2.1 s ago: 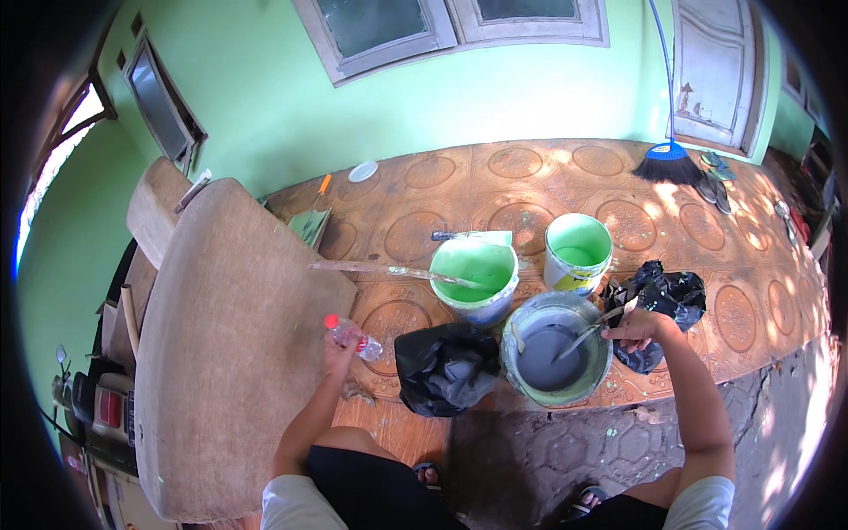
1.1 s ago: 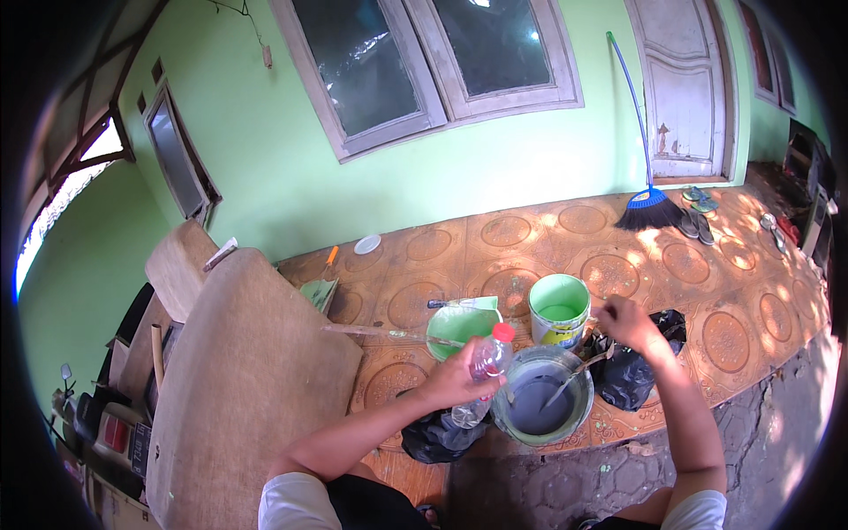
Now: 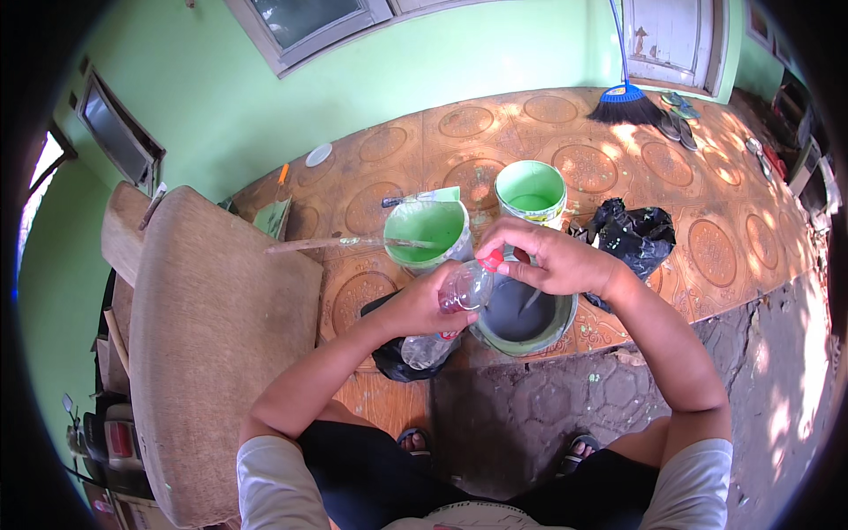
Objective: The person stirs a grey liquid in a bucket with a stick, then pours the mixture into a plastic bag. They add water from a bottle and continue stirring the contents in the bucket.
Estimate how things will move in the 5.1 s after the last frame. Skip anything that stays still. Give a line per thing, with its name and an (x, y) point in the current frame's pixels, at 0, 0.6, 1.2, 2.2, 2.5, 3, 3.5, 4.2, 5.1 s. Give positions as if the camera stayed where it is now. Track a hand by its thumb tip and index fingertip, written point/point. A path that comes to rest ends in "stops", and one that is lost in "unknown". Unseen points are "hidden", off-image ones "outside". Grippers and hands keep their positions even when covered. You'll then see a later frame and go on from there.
clear plastic water bottle: (453, 302) (460, 305) (465, 311) (466, 313) (466, 314) (468, 314) (468, 315) (466, 300) (366, 281)
red bottle cap: (490, 260) (533, 221) (539, 223) (534, 228) (531, 229) (531, 232) (529, 234) (503, 269) (368, 241)
left hand: (473, 319)/(470, 273) (471, 329)/(464, 289) (473, 333)/(463, 300) unknown
right hand: (502, 271)/(485, 258) (532, 235)/(524, 217) (536, 236)/(528, 215) (531, 238)/(523, 219) (531, 240)/(523, 222) (530, 244)/(521, 224) (530, 244)/(521, 226) (520, 282)/(503, 265) (516, 224)/(534, 220)

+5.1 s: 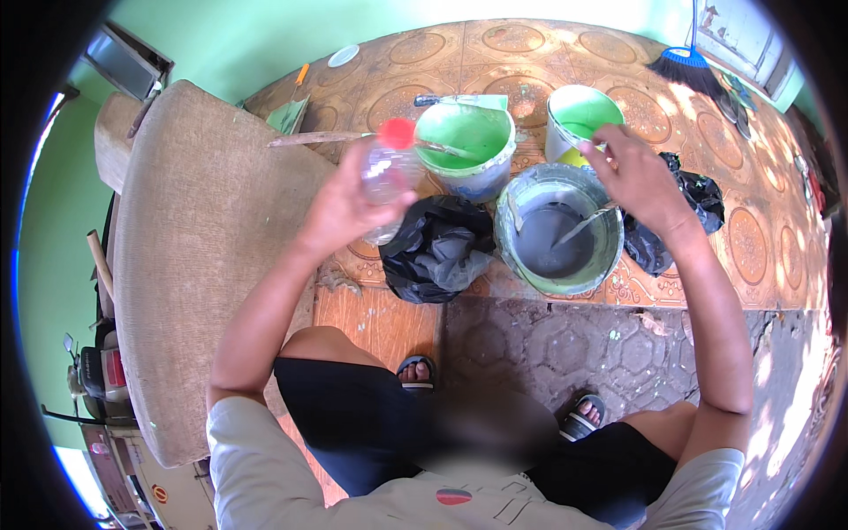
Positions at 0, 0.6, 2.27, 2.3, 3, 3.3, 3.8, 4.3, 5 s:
clear plastic water bottle: (390, 183) (333, 251) stops
red bottle cap: (398, 134) (307, 236) (312, 240) stops
short stirring stick: (590, 220) (590, 220) (579, 229) (581, 231) (604, 223) (604, 235) (604, 236) (603, 238) (605, 230)
left hand: (413, 198)/(386, 149) (332, 241)/(316, 236) (510, 200)/(484, 190) (512, 201)/(487, 192) (537, 198)/(515, 190) stops
right hand: (583, 146)/(597, 147) (612, 203)/(617, 178) (587, 238)/(588, 228) (589, 240)/(590, 229) (617, 240)/(621, 241) (615, 247)/(619, 250) stops

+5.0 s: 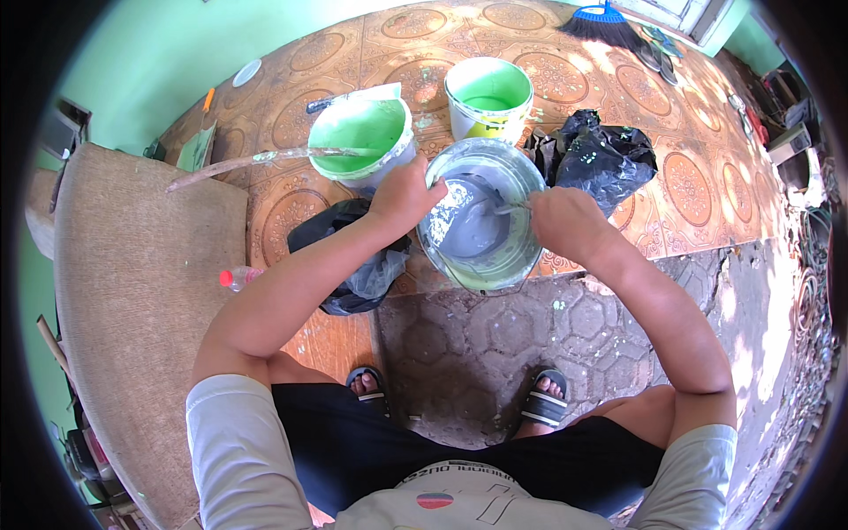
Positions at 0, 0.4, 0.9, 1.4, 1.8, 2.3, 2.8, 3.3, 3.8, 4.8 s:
short stirring stick: (517, 207) (507, 217) (499, 214) (503, 188) (511, 193) (510, 211) (509, 211) (497, 194) (512, 217) (513, 226)
left hand: (446, 184)/(424, 178) (446, 181)/(422, 179) (446, 184)/(425, 177) (447, 183)/(426, 177) (445, 183)/(424, 176) (448, 183)/(425, 177) (445, 183)/(425, 177) (443, 183)/(423, 178) (439, 181)/(418, 178) (424, 195)/(406, 198)
right hand: (536, 218)/(544, 222) (532, 220)/(540, 225) (527, 221)/(531, 225) (541, 198)/(545, 199) (541, 207)/(542, 208) (538, 221)/(541, 224) (539, 217)/(542, 218) (536, 207)/(541, 208) (541, 221)/(542, 218) (537, 217)/(545, 218)

